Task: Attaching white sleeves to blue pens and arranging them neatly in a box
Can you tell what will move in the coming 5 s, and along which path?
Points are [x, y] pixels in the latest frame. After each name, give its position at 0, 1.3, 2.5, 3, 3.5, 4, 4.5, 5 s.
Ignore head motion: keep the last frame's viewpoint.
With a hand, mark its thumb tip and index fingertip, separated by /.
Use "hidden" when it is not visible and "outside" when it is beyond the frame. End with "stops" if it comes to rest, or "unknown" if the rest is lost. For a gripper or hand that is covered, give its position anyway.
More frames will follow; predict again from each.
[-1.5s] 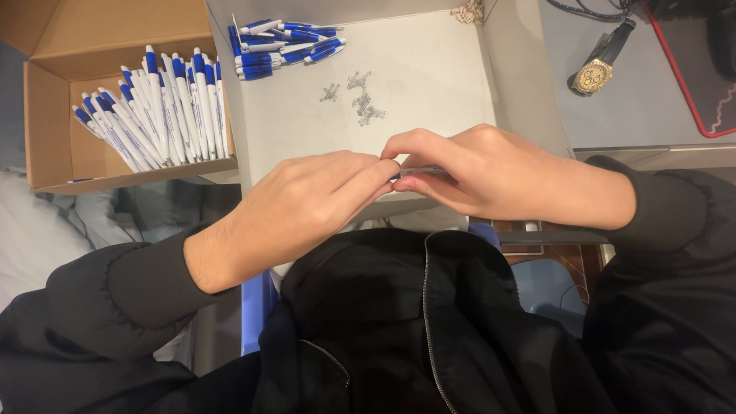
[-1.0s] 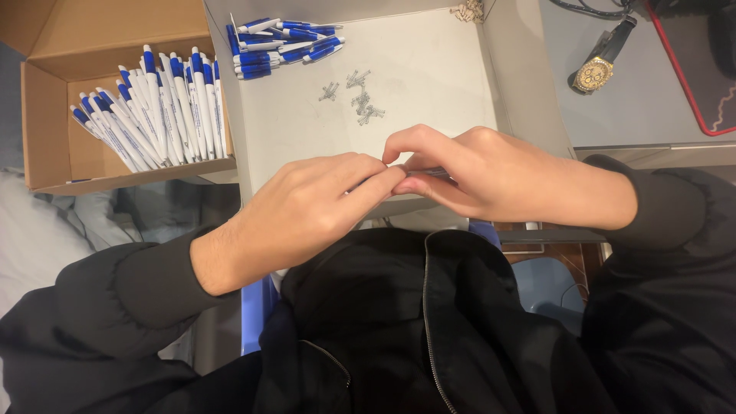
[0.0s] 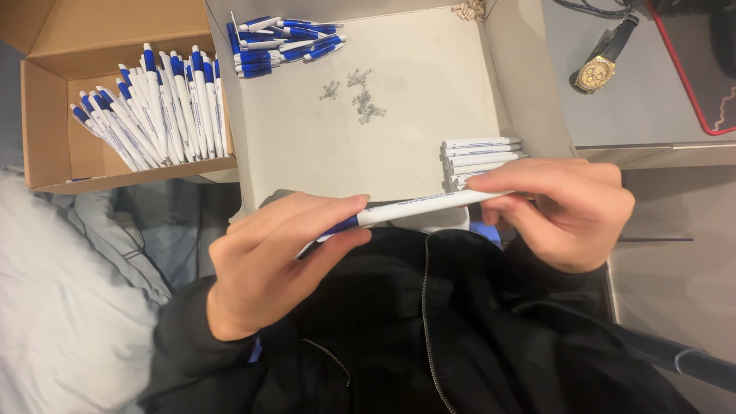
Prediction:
left hand: [367, 232]/[354, 206] [381, 227]/[401, 202] [399, 232]/[399, 217] [388, 220]/[389, 207] [395, 227]/[392, 204] [396, 218]/[393, 203] [399, 223]/[395, 205] [392, 220]/[386, 205]
right hand: [484, 184]/[482, 178] [507, 187]/[496, 206] [511, 194]/[505, 224] [471, 208]/[473, 179] [474, 192]/[474, 181] [472, 192]/[468, 180] [483, 189]/[481, 213] [468, 214]/[460, 183]

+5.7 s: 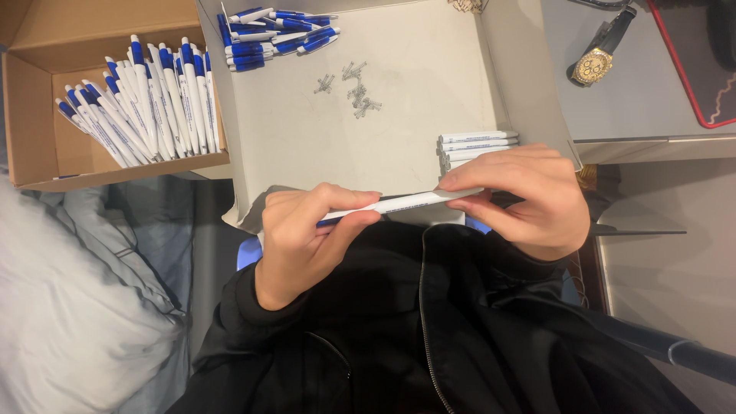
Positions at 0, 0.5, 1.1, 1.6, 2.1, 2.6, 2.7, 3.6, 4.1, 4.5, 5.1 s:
left hand: [373, 215]/[368, 201] [395, 216]/[379, 195] [394, 222]/[390, 207] [377, 214]/[381, 205] [401, 227]/[393, 204] [395, 223]/[393, 206] [394, 222]/[394, 205] [383, 219]/[389, 207] [399, 228]/[393, 208] [393, 229]/[393, 200] [354, 193]/[368, 183]
right hand: [446, 199]/[447, 186] [452, 192]/[451, 179] [471, 203]/[455, 206] [452, 197]/[443, 189] [469, 208]/[449, 207] [467, 206]/[445, 199] [465, 208]/[443, 194] [455, 210]/[442, 205] [462, 210]/[448, 210] [466, 207]/[449, 206] [481, 193]/[455, 191]

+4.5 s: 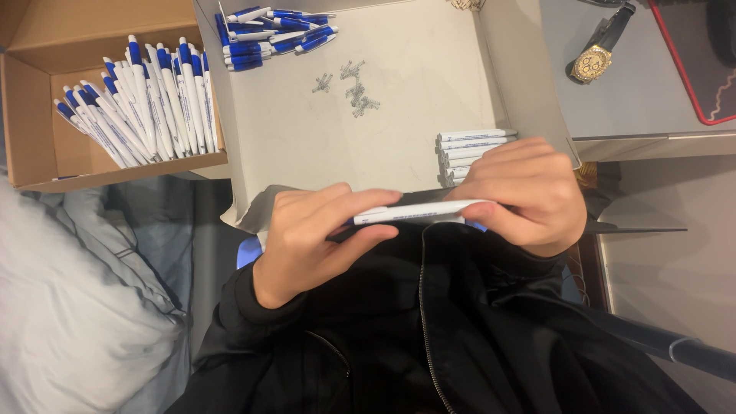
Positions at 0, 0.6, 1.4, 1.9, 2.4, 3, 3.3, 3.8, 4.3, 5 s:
white pen with blue grip: [405, 212] [397, 196] [320, 163] [84, 149] [29, 82] [105, 78] [117, 77] [119, 75] hidden hidden
left hand: [392, 228]/[392, 199] [352, 191]/[367, 182] [281, 185]/[251, 171] [2, 174]/[30, 155] [59, 107]/[1, 75] [120, 99]/[125, 78] [140, 99]/[139, 83] [152, 100]/[135, 80] [113, 106]/[108, 63] [149, 88]/[113, 72]
right hand: [464, 205]/[447, 204] [479, 191]/[453, 189] [474, 163]/[457, 170] [479, 137]/[465, 148] [483, 121]/[468, 127] [494, 127]/[486, 137] [487, 126]/[484, 136] [480, 125]/[483, 138] [482, 124]/[487, 140] [491, 127]/[484, 141]

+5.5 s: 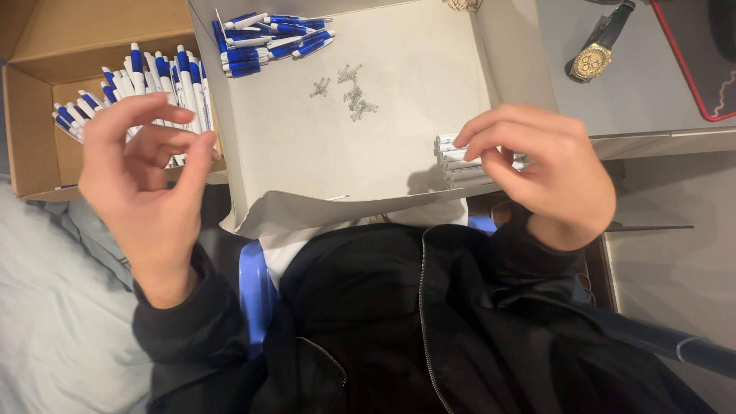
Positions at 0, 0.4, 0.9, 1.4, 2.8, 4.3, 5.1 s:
left hand: [205, 128]/[160, 107] [244, 130]/[236, 112] [298, 143]/[313, 119] [294, 141]/[322, 142] [280, 186]/[286, 195] [333, 88]/[295, 83] [310, 88]/[289, 91]
right hand: [489, 142]/[472, 161] [483, 145]/[473, 150] [465, 132]/[461, 135] [459, 134]/[474, 139] [450, 93]/[441, 93] [448, 92]/[437, 96] [447, 96]/[437, 99]

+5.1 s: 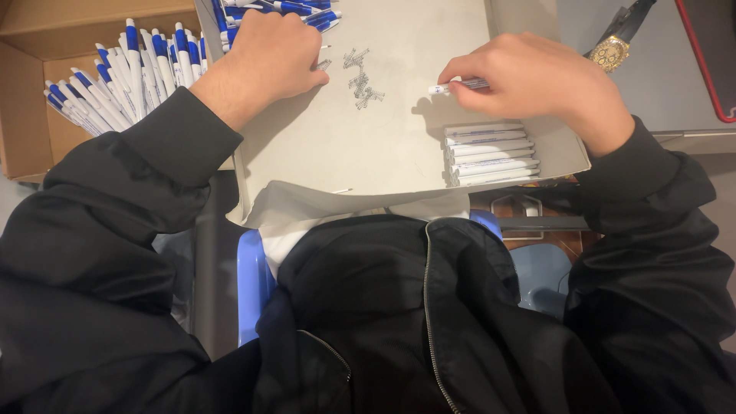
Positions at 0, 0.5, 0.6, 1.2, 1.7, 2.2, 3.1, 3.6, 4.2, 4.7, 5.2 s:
white pen barrel sleeve: [462, 86] [462, 87] [462, 87] [463, 88] [462, 88] [462, 89] [443, 113] [433, 160] [437, 156] [440, 157] [450, 151]
thin white ink refill: [324, 47] [330, 45] [331, 45] [329, 44] [330, 48] [324, 57] [369, 129] [411, 197] [382, 288] [351, 387] [390, 195]
small metal spring: hidden hidden hidden [328, 68] [333, 70] [326, 72] hidden hidden hidden hidden [416, 179]
left hand: [316, 72]/[294, 74] [315, 57]/[296, 65] [313, 57]/[299, 63] [317, 74]/[311, 66] [325, 59]/[314, 60] [311, 73]/[305, 74] [410, 153]/[378, 141] [382, 177]/[380, 193] [347, 388]/[320, 382] [389, 384]/[355, 360] [359, 194]/[378, 183]
right hand: [461, 85]/[449, 88] [460, 86]/[448, 89] [461, 86]/[448, 90] [462, 86]/[448, 90] [463, 87]/[449, 91] [460, 86]/[448, 92] [433, 158]/[426, 132] [426, 186]/[438, 173] [429, 183]/[434, 174] [432, 183]/[435, 173] [436, 178]/[443, 171]

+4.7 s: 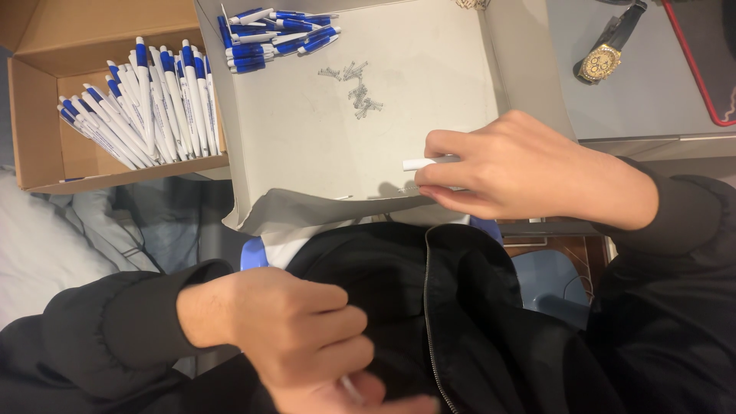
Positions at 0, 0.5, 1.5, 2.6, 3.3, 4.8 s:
white pen barrel sleeve: [437, 163] [446, 157] [445, 163] hidden hidden [366, 136]
thin white ink refill: [351, 389] [388, 200] [386, 199] [384, 197] [385, 197] hidden
small metal spring: hidden [413, 185] [416, 193] [394, 193] [397, 194] hidden
left hand: [388, 386]/[355, 363] [357, 199]/[376, 189] [373, 200]/[357, 194] [362, 195]/[360, 192] [361, 197]/[360, 192] [347, 131]/[315, 139]
right hand: [429, 189]/[433, 179] [432, 184]/[439, 177] [433, 188]/[438, 179] [440, 181]/[397, 171] [439, 183]/[398, 172] [463, 140]/[465, 132]

